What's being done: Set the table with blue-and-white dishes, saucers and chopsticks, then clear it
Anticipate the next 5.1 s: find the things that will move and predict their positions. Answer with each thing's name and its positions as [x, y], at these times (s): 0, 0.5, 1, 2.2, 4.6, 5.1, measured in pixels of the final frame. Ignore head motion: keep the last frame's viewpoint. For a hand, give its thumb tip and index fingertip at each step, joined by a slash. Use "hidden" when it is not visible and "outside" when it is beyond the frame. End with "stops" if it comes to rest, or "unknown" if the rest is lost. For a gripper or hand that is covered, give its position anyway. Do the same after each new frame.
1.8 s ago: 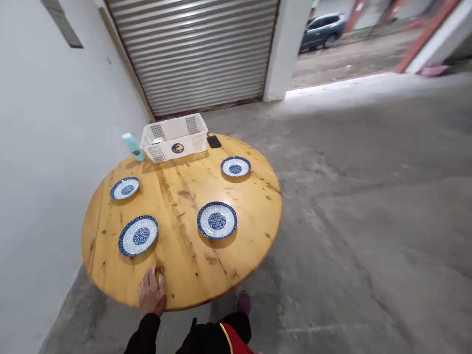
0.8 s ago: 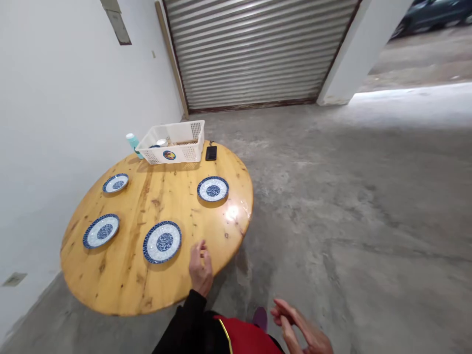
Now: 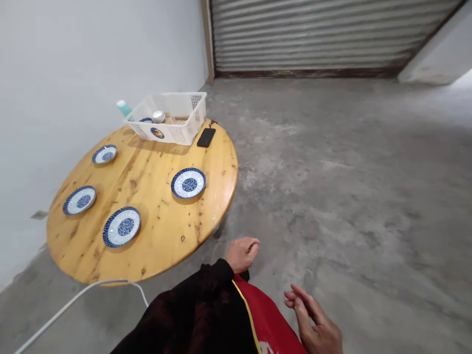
blue-and-white bowl: [146, 121] [146, 121] [146, 121] [146, 121] [141, 109] [144, 158]
left hand: [255, 247]/[262, 248] [268, 212]/[273, 213] [279, 173]/[282, 172] [208, 124]/[206, 124] unknown
right hand: [296, 301]/[291, 290] [311, 227]/[307, 230] [320, 163]/[312, 167] [247, 118]/[245, 123] [148, 112]/[146, 109] [150, 157]/[148, 154]

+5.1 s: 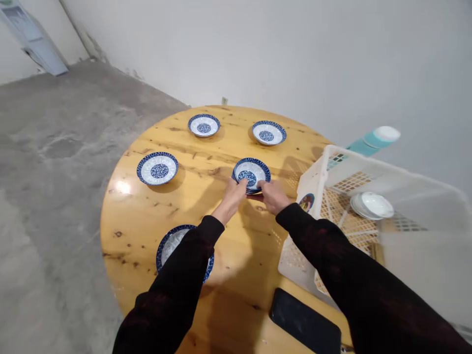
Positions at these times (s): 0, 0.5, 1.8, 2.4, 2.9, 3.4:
blue-and-white bowl: [251, 175] [234, 169] [231, 163] [231, 153] [205, 252] outside
right hand: [252, 185]/[257, 182] [237, 179]/[237, 175] [241, 170]/[241, 169] unknown

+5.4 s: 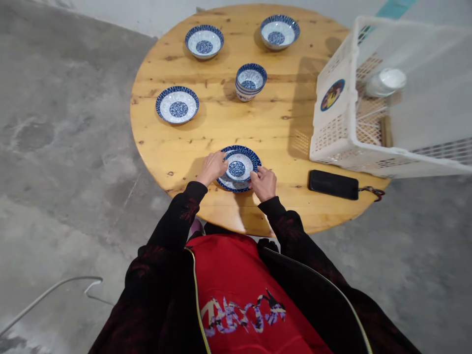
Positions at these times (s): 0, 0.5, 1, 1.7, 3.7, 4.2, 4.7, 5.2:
blue-and-white bowl: [251, 78] [251, 78] [251, 78] [251, 78] hidden [183, 102] [180, 114] [178, 112]
left hand: [225, 161]/[226, 165] [227, 159]/[225, 163] [184, 169]/[187, 168] [118, 168]/[128, 169] [160, 72]/[167, 80] [175, 80]/[182, 88] [174, 91]/[180, 95] [171, 87]/[174, 95]
right hand: [252, 172]/[250, 169] [253, 170]/[253, 171] [260, 178]/[256, 176] [150, 180]/[153, 180] unknown

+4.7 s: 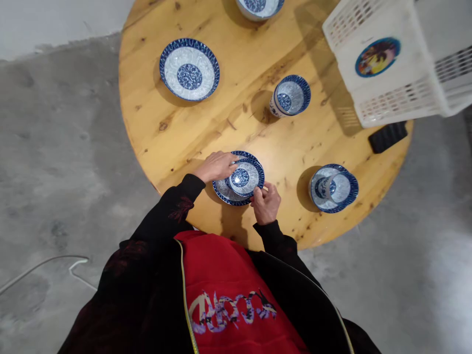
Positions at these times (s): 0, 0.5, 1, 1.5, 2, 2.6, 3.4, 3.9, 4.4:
blue-and-white bowl: [245, 177] [242, 178] [241, 179] [234, 174] stops
blue-and-white bowl: [291, 95] [291, 95] [291, 95] [291, 95] [291, 95] [291, 95] [291, 95] [291, 95] [289, 82]
left hand: [236, 166]/[240, 163] [233, 166]/[238, 170] [233, 166]/[235, 169] [215, 158]/[219, 158] [202, 178]/[209, 176] [199, 218]/[204, 208] [74, 183]/[94, 173] [100, 130]/[121, 131] [145, 67]/[155, 79]
right hand: [256, 187]/[258, 184] [255, 189]/[257, 187] [253, 189]/[257, 187] [262, 188]/[261, 187] [245, 197]/[242, 193] [224, 221]/[218, 215] [128, 196]/[127, 192] [194, 155]/[195, 151] [287, 99]/[281, 107]

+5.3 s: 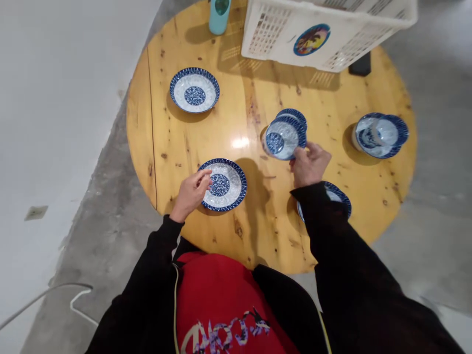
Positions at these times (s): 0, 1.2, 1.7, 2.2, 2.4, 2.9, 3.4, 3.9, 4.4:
blue-and-white bowl: [284, 139] [225, 185] [223, 186] [218, 184] stops
right hand: [291, 155]/[287, 152] [232, 196]/[238, 192] [232, 195]/[238, 193] [231, 225]/[235, 222] [218, 230]/[221, 226] [244, 243]/[241, 238] [228, 244]/[226, 237] [155, 220]/[156, 215] [236, 166]/[236, 163]

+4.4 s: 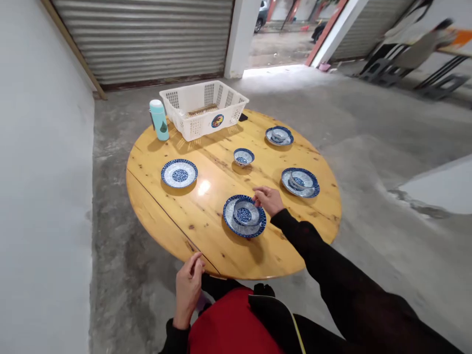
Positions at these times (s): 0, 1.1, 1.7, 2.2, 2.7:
blue-and-white bowl: [243, 156] [210, 164] [181, 173] stops
left hand: [199, 261]/[202, 256] [175, 183]/[180, 183] [171, 171]/[178, 172] [171, 172]/[175, 175] [172, 173]/[176, 175]
right hand: [254, 193]/[252, 192] [218, 173]/[217, 173] [190, 179]/[190, 178] stops

